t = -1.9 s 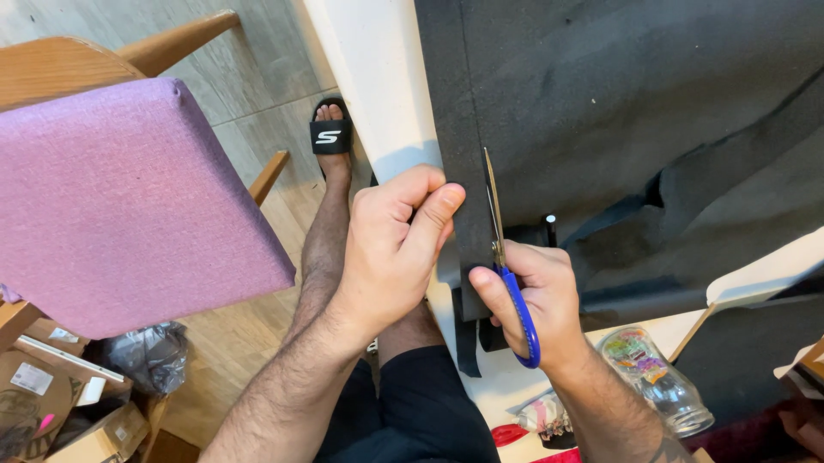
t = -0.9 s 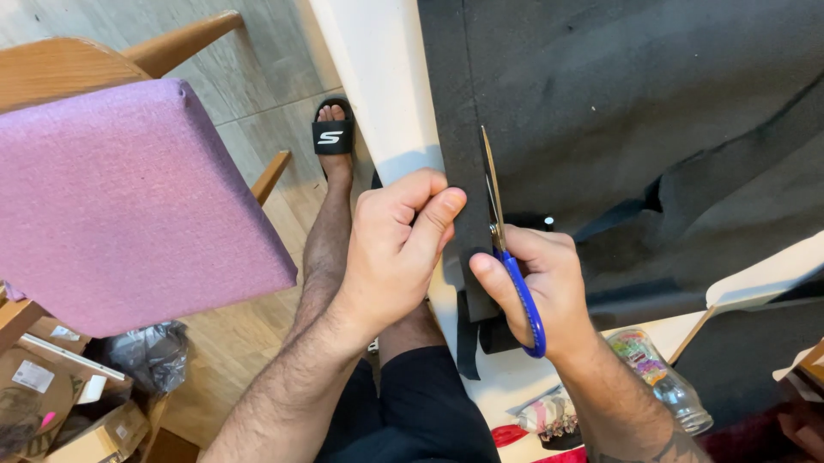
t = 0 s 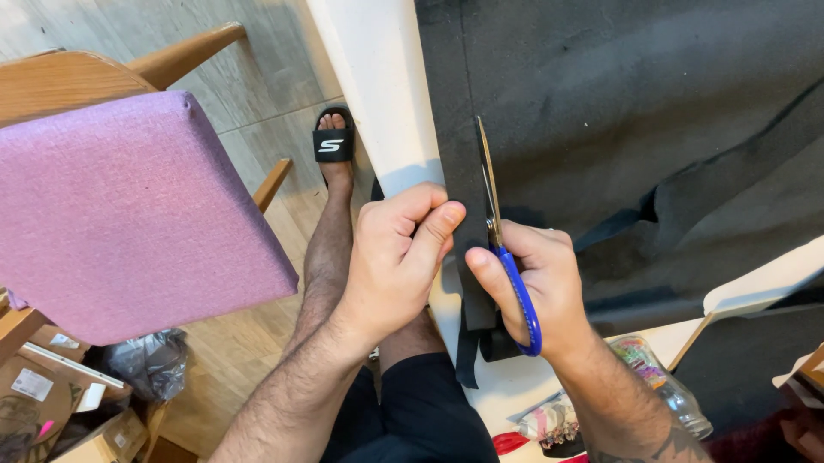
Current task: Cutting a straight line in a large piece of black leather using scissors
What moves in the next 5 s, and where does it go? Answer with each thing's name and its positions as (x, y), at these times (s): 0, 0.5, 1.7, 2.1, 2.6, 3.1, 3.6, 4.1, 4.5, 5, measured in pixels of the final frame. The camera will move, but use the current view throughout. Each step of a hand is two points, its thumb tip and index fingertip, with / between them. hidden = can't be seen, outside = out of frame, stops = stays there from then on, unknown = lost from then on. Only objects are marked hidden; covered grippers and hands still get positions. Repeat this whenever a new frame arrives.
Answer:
blue-handled scissors: (496, 239) (495, 231) (497, 199) (495, 203) (498, 174) (502, 179) (498, 181) (495, 179) (492, 143) (496, 121)
large black leather sheet: (613, 162) (622, 154) (643, 127) (644, 124) (650, 111) (668, 88) (657, 81) (656, 75) (655, 68) (653, 62)
left hand: (457, 194)/(443, 248) (460, 196)/(446, 249) (457, 204)/(452, 246) (459, 206)/(445, 253) (461, 202)/(450, 252) (445, 61)/(430, 110) (436, 67)/(422, 112) stops
right hand: (474, 240)/(492, 280) (474, 239)/(497, 283) (474, 201)/(494, 259) (471, 202)/(497, 262) (475, 178)/(488, 238) (472, 199)/(501, 229) (470, 191)/(500, 231) (470, 190)/(495, 237) (467, 166)/(497, 218) (481, 157)/(476, 189)

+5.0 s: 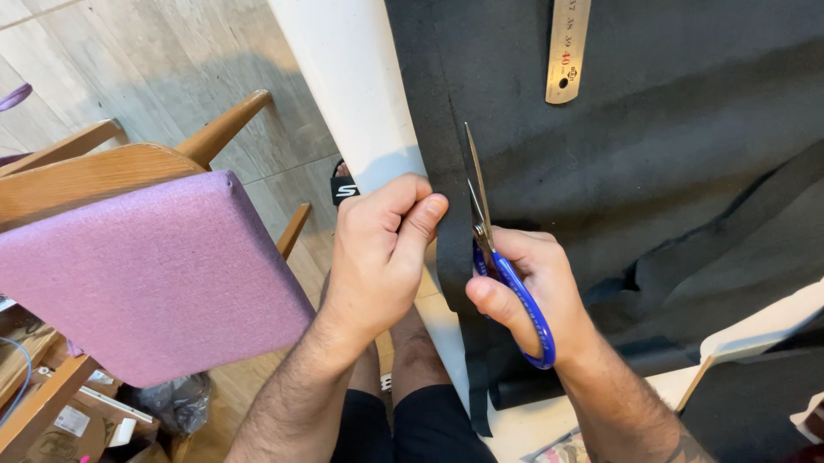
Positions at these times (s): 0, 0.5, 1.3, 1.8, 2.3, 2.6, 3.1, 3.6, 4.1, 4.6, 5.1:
blue-handled scissors: (485, 242) (483, 242) (485, 242) (481, 217) (483, 219) (483, 221) (472, 198) (471, 202) (465, 176) (465, 156) (466, 155)
large black leather sheet: (603, 201) (601, 200) (600, 194) (608, 182) (612, 178) (622, 165) (612, 140) (607, 128) (608, 113) (610, 106) (611, 99)
left hand: (438, 198)/(426, 230) (439, 202)/(421, 236) (440, 201)/(426, 236) (439, 192)/(431, 236) (444, 195)/(436, 232) (421, 90)/(424, 132) (409, 87)/(403, 147) (413, 101)/(390, 153) (412, 103)/(389, 154) (416, 106)/(392, 154) (419, 107)/(394, 155)
right hand: (473, 281)/(474, 285) (465, 268)/(483, 295) (461, 255)/(491, 296) (458, 230)/(482, 284) (459, 221)/(484, 282) (460, 220)/(488, 282) (446, 210)/(470, 270) (442, 212)/(479, 264) (438, 192)/(467, 244) (439, 179)/(474, 236) (436, 166)/(476, 224)

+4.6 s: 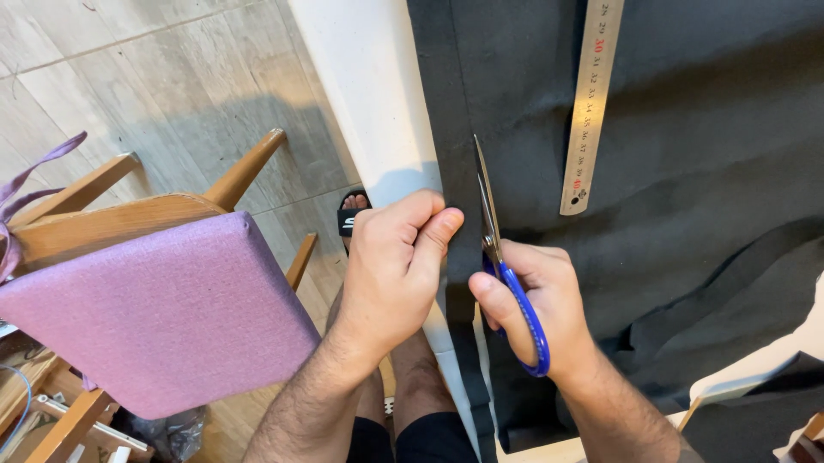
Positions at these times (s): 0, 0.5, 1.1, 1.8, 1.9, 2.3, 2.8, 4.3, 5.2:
blue-handled scissors: (493, 252) (493, 250) (489, 233) (488, 225) (486, 227) (483, 228) (479, 194) (478, 174) (478, 167)
large black leather sheet: (614, 229) (615, 224) (626, 214) (624, 206) (624, 204) (627, 201) (626, 196) (636, 179) (664, 155)
left hand: (454, 211)/(432, 248) (456, 212)/(434, 249) (434, 136)/(416, 179) (434, 137)/(414, 181) (434, 138)/(412, 183) (431, 140)/(412, 183) (431, 141)/(410, 190) (430, 134)/(418, 190) (406, 38)/(404, 106)
right hand: (474, 274)/(499, 316) (470, 262)/(501, 306) (471, 256)/(493, 298) (464, 240)/(500, 291) (463, 239)/(496, 291) (464, 246)/(489, 294) (459, 215)/(480, 267) (458, 189)/(485, 255) (455, 187)/(479, 254)

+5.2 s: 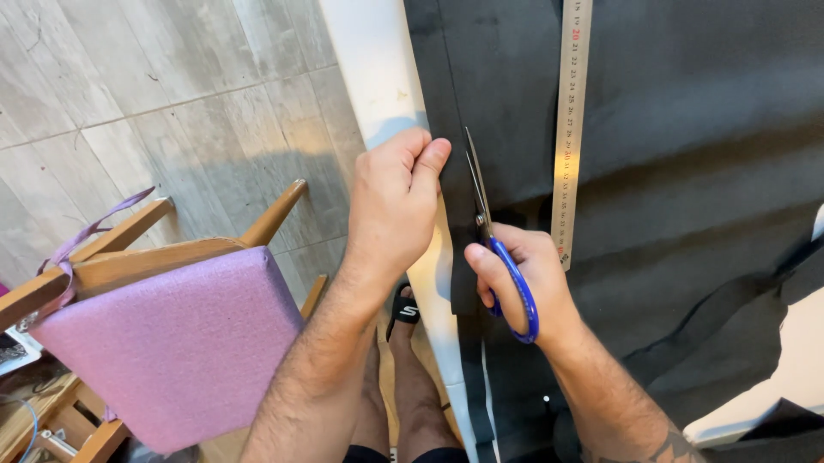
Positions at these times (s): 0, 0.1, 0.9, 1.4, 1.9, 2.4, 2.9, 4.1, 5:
blue-handled scissors: (485, 229) (483, 222) (480, 223) (475, 207) (474, 191) (474, 172) (478, 176) (487, 170) (493, 166)
large black leather sheet: (618, 226) (619, 225) (614, 219) (618, 200) (626, 183) (626, 170) (628, 171) outside outside
left hand: (435, 139)/(431, 183) (434, 139)/(432, 182) (429, 139)/(437, 180) (435, 144)/(431, 184) (435, 146)/(434, 184) (435, 149)/(434, 188) (443, 154)/(445, 183) (456, 149)/(457, 164) (459, 148)/(461, 161)
right hand: (468, 243)/(487, 295) (466, 236)/(485, 288) (461, 232)/(481, 293) (458, 216)/(478, 277) (454, 202)/(474, 264) (454, 186)/(472, 244) (462, 189)/(474, 230) (466, 179)/(479, 231) (473, 177)/(486, 224)

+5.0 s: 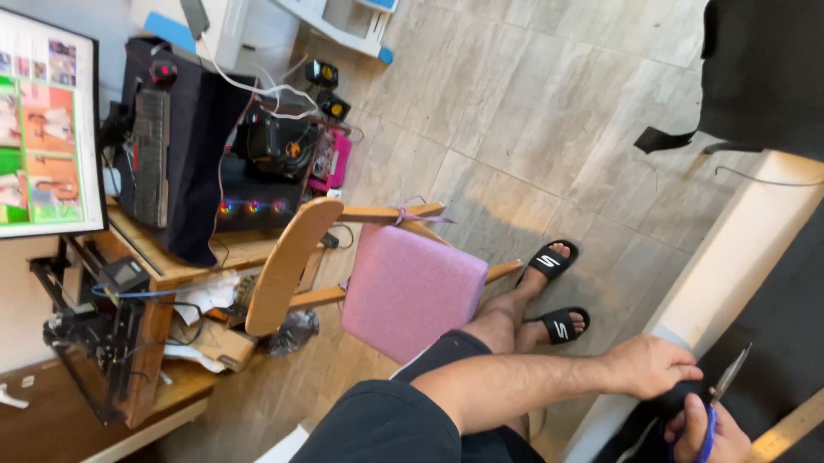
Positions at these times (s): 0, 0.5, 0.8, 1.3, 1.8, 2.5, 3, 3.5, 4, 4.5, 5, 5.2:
blue-handled scissors: (713, 401) (719, 396) (689, 415) (711, 400) (722, 389) (725, 382) (722, 382) (736, 369) (727, 372) (731, 369) (746, 350) (744, 348)
large black leather sheet: (785, 309) (779, 318) outside outside outside outside outside outside outside outside outside outside
left hand: (701, 373)/(691, 378) (706, 368)/(693, 376) (736, 375)/(690, 379) (724, 333)/(703, 347) (722, 330)/(706, 344) (727, 331)/(706, 344) (724, 330)/(700, 343) (724, 330)/(701, 343) (721, 331)/(699, 343) (753, 299)/(719, 303) (752, 297)/(717, 299) (751, 298)/(715, 296)
right hand: (693, 394)/(674, 425) (697, 389)/(680, 424) (667, 400)/(670, 424) (695, 393)/(686, 422) (704, 384)/(693, 417) (709, 375)/(695, 412) (707, 372)/(700, 414) (717, 363)/(706, 399) (718, 367)/(711, 401) (714, 363)/(712, 403) (728, 346)/(720, 380) (725, 346)/(719, 380)

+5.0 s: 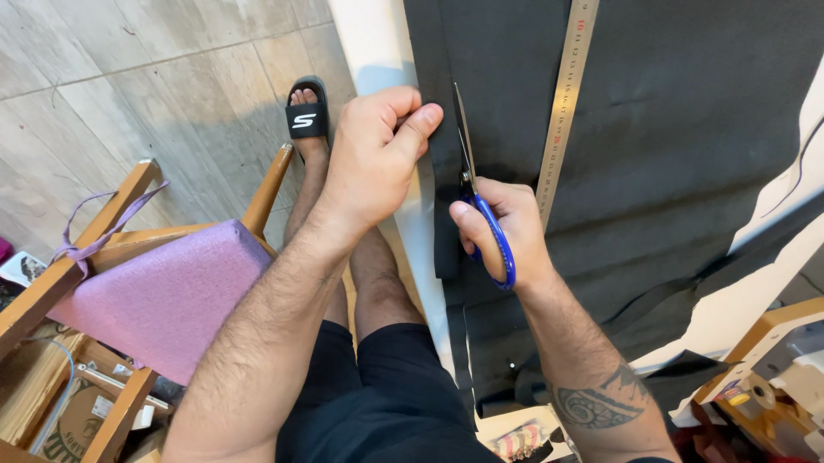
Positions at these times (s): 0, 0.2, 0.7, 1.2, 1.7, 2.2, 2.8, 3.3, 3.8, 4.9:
blue-handled scissors: (470, 185) (468, 184) (467, 186) (465, 164) (467, 166) (468, 167) (466, 143) (464, 140) (460, 116) (456, 103)
large black leather sheet: (597, 172) (597, 171) (596, 173) (595, 169) (596, 161) (602, 138) (604, 117) (599, 107) (601, 101) (608, 47)
left hand: (436, 108)/(406, 146) (435, 111)/(401, 146) (437, 112)/(402, 146) (431, 109)/(424, 149) (432, 108)/(425, 145) (423, 50)/(402, 92) (424, 52)/(392, 93) (423, 53)/(389, 92) (417, 44)/(405, 91) outside/(390, 4)
right hand: (452, 202)/(471, 239) (450, 201)/(470, 239) (447, 194)/(474, 237) (447, 179)/(465, 224) (454, 170)/(473, 218) (449, 184)/(471, 220) (446, 161)/(466, 198) (440, 147)/(470, 194) (440, 123)/(462, 170) (440, 108)/(459, 154)

